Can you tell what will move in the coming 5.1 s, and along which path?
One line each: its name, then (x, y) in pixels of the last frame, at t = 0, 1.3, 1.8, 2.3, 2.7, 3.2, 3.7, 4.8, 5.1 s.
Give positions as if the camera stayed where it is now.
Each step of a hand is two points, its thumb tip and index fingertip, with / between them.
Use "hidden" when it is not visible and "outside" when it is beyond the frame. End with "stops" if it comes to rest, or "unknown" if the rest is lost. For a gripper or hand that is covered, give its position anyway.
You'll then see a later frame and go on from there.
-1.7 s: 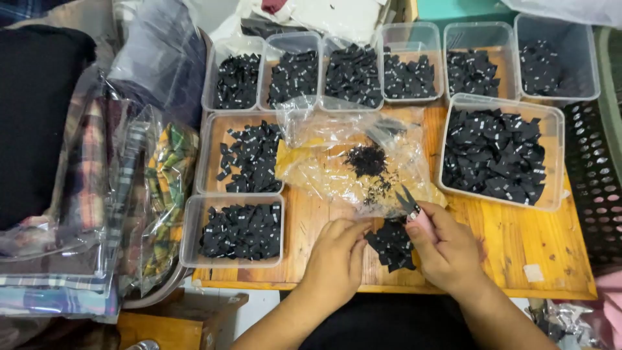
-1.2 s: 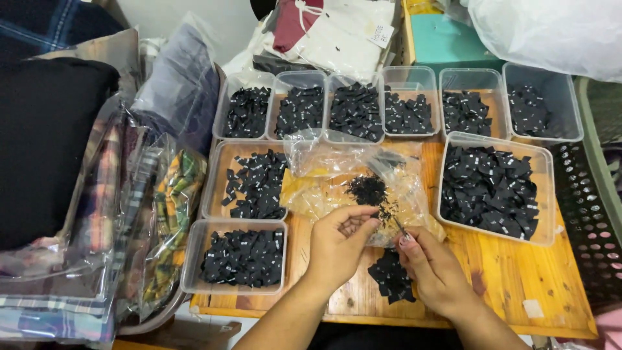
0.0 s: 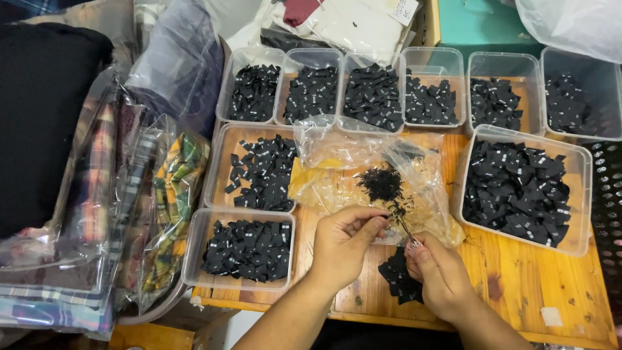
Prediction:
pink-handled thread snips: (413, 242) (406, 248) (406, 250) (406, 251) (406, 251) (404, 252) (403, 252) (422, 247) (423, 248)
small black fabric size label: (387, 220) (392, 229) (392, 230) (391, 231) (390, 231) (389, 232) (389, 231) (385, 218) (391, 215)
left hand: (382, 222)/(387, 214) (388, 233)/(391, 230) (389, 234)/(391, 232) (389, 235)/(392, 233) (389, 237)/(390, 234) (386, 235)/(389, 235) (388, 236)/(391, 237) (381, 226)/(386, 210) (380, 231)/(394, 224)
right hand: (420, 248)/(405, 259) (408, 256)/(402, 250) (408, 257)/(401, 255) (407, 258)/(403, 259) (408, 258)/(405, 261) (405, 260)/(402, 258) (405, 259)/(402, 262) (427, 252)/(417, 266) (429, 253)/(416, 267)

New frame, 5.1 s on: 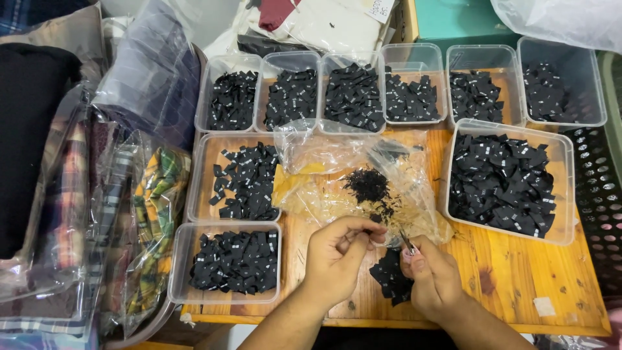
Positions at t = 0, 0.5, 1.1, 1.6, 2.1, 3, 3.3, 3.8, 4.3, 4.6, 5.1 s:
pink-handled thread snips: (411, 250) (434, 244) (417, 249) (427, 247) (418, 247) (399, 253) (399, 253) (403, 248) (410, 248) (412, 250) (418, 258)
small black fabric size label: (376, 219) (400, 225) (393, 247) (396, 245) (391, 242) (377, 237) (377, 237) (382, 235) (368, 224) (381, 236) hidden
left hand: (367, 236)/(380, 228) (379, 253)/(410, 229) (392, 248)/(395, 240) (392, 251)/(391, 247) (385, 242)/(388, 238) (376, 241)/(377, 240) (376, 241)/(378, 241) (375, 238)/(379, 240) (361, 230)/(373, 217) (373, 237)/(376, 233) (391, 178)/(401, 172)
right hand: (417, 254)/(406, 269) (411, 250)/(406, 240) (397, 253)/(398, 253) (403, 250)/(400, 246) (414, 254)/(399, 245) (398, 260)/(397, 262) (398, 258)/(397, 263) (406, 253)/(396, 252) (415, 252)/(406, 264) (416, 253)/(408, 265) (425, 263)/(412, 267)

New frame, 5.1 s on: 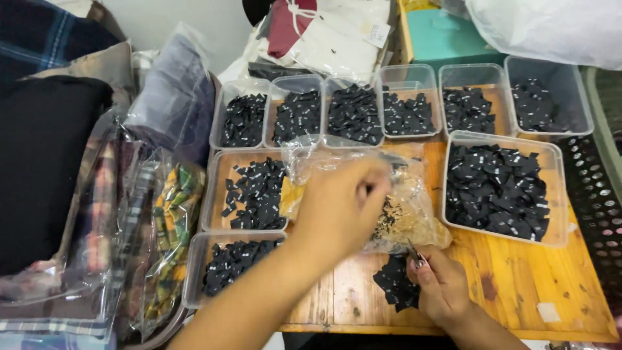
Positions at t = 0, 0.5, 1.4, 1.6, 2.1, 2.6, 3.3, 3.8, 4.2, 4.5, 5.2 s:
pink-handled thread snips: (418, 262) (419, 264) (417, 262) (420, 264) (437, 258) (434, 250) (430, 252) (435, 262) (453, 266) (453, 268) (447, 267)
clear plastic bag with black trimmings: (374, 202) (374, 202) (374, 202) (374, 202) (360, 204) (361, 203) (359, 203) stops
left hand: (385, 183)/(395, 178) (380, 128)/(404, 108) (401, 141)/(409, 128) (393, 109)/(401, 96) (348, 215)/(345, 191) (306, 215)/(306, 181) (299, 214)/(298, 187) (309, 228)/(291, 203) (388, 296)/(400, 274) (391, 290)/(392, 290) (383, 278)/(374, 277)
right hand: (424, 266)/(413, 271) (426, 271)/(413, 276) (420, 268)/(410, 272) (424, 268)/(412, 276) (441, 261)/(428, 274) (439, 257)/(423, 264) (434, 256)/(419, 267) (438, 265)/(421, 273) (463, 275)/(438, 278) (464, 278)/(436, 274) (457, 276)/(432, 277)

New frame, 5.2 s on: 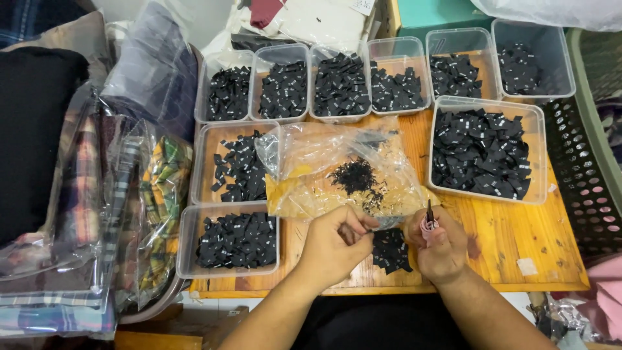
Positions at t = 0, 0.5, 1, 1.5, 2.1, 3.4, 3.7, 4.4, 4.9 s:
pink-handled thread snips: (430, 224) (418, 220) (394, 219) (387, 219) (383, 218) stops
small black fabric size label: (370, 230) (365, 196) (357, 194) (360, 194) (362, 199) stops
left hand: (370, 239)/(360, 238) (363, 202)/(361, 193) (360, 200)/(361, 187) (359, 200)/(358, 192) (362, 204)/(362, 199) (368, 210)/(367, 205) stops
right hand: (439, 230)/(416, 235) (421, 225)/(403, 228) (397, 224)/(387, 231) (389, 224)/(384, 231) (384, 225)/(382, 232) (383, 224)/(382, 229) (383, 224)/(383, 230) stops

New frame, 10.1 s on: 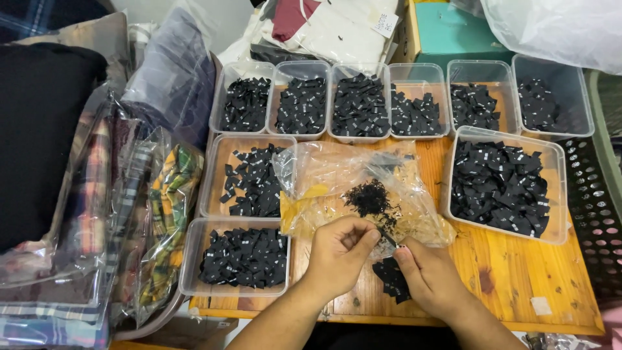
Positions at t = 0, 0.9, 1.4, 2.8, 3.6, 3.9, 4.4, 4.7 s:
pink-handled thread snips: (398, 246) (400, 246) (411, 240) (401, 242) (409, 247) stops
left hand: (378, 234)/(379, 235) (383, 238)/(383, 239) (382, 233)/(384, 229) (373, 226)/(373, 219) (382, 234)/(384, 227) (379, 231)/(384, 220) (363, 222)/(376, 232) (363, 226)/(378, 237)
right hand: (399, 251)/(406, 270) (402, 253)/(407, 268) (416, 244)/(413, 265) (405, 249)/(398, 259) (413, 252)/(404, 260) stops

